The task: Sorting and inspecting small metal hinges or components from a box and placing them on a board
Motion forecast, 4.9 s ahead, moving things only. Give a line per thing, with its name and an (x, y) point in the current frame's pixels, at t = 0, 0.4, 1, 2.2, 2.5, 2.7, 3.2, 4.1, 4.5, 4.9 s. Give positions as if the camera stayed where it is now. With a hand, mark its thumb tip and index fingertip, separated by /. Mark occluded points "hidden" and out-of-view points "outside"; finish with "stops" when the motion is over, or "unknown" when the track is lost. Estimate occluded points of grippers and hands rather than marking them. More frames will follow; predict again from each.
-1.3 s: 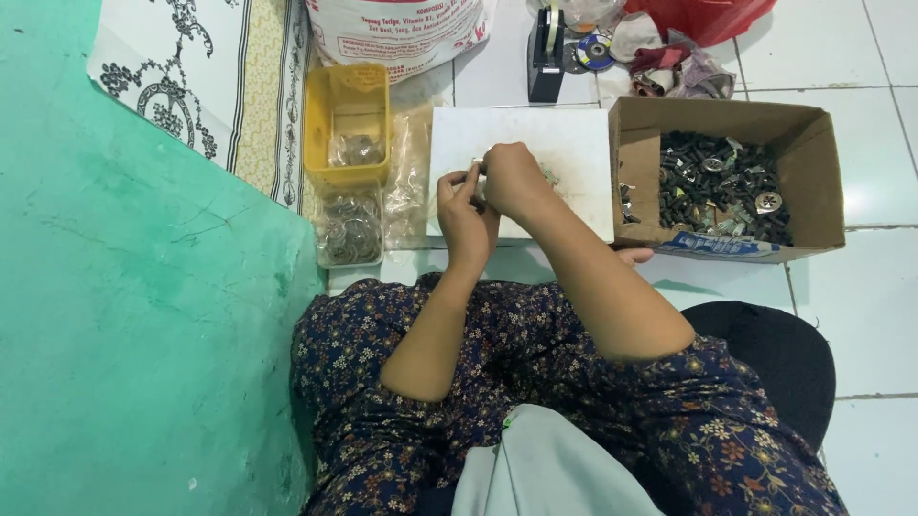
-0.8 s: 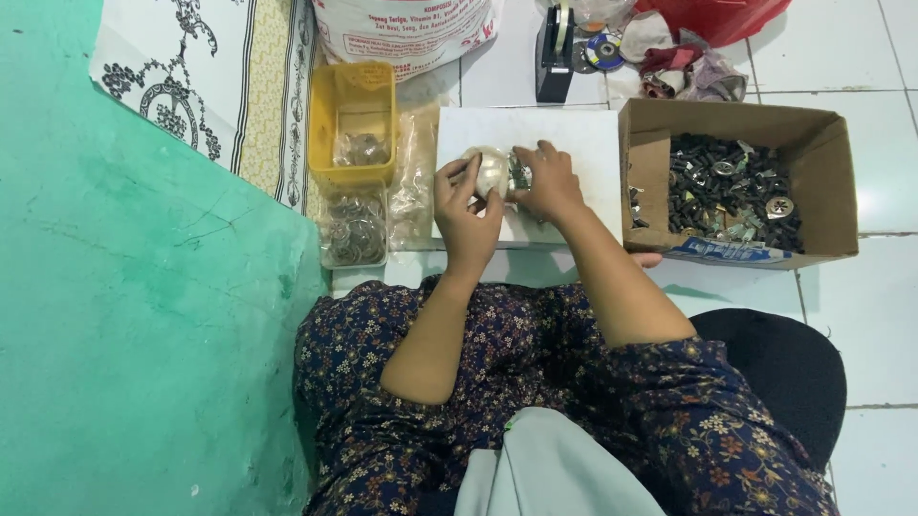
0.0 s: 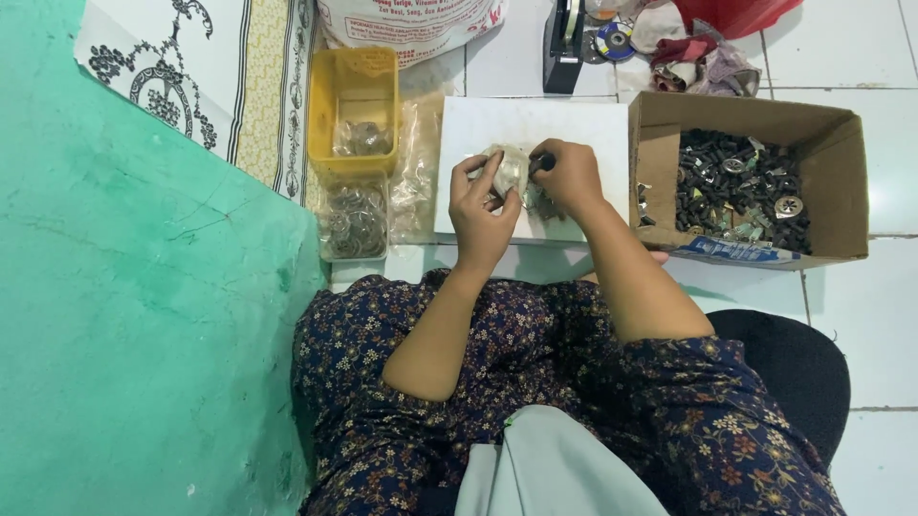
small clear plastic bag: (508, 171) (505, 169) (482, 157) (485, 162) (487, 163) (486, 162) (490, 165) (479, 166) (476, 161) (472, 156)
bunch of small shiny metal pieces: (541, 175) (549, 156) (526, 196) (515, 168) (521, 175) (523, 173) (540, 153) (520, 195) stops
left hand: (510, 189)/(495, 146) (509, 189)/(494, 147) (497, 170)/(488, 128) (488, 179)/(465, 140) (486, 182)/(464, 143) (487, 182)/(465, 144) (494, 187)/(474, 148) stops
right hand: (539, 176)/(537, 156) (548, 145)/(557, 125) (500, 160)/(494, 140) (497, 197)/(507, 159) (522, 181)/(513, 163) (529, 179)/(520, 157) (535, 159)/(539, 132) (486, 170)/(480, 145) (480, 176)/(478, 155) (487, 158)/(484, 147)

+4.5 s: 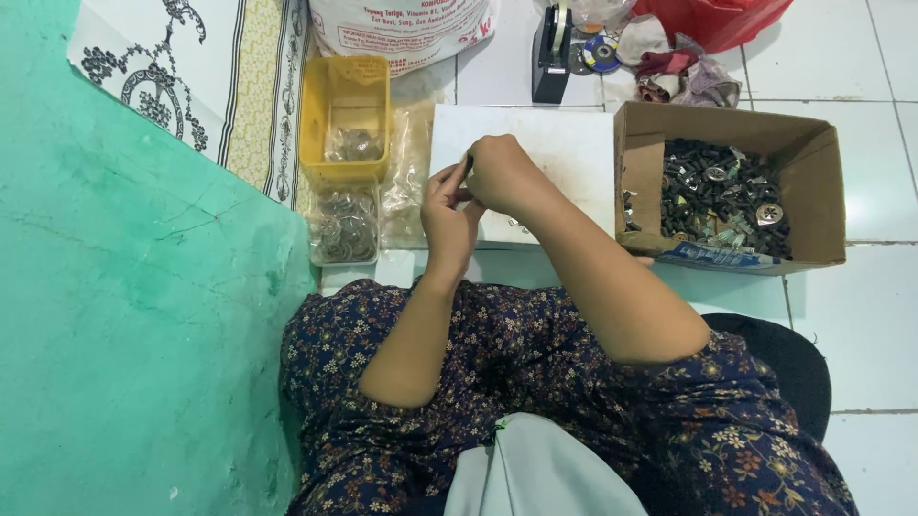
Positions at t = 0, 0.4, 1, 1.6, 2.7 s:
bunch of small shiny metal pieces: (515, 202) (515, 202) (515, 202) (498, 166) (516, 158)
left hand: (489, 192)/(466, 155) (490, 193)/(471, 157) (472, 179)/(446, 151) (479, 186)/(455, 155) (465, 185)/(450, 159)
right hand: (473, 185)/(471, 165) (480, 168)/(477, 156) (533, 241)/(541, 181) (489, 205)/(496, 165) (519, 161)/(522, 138)

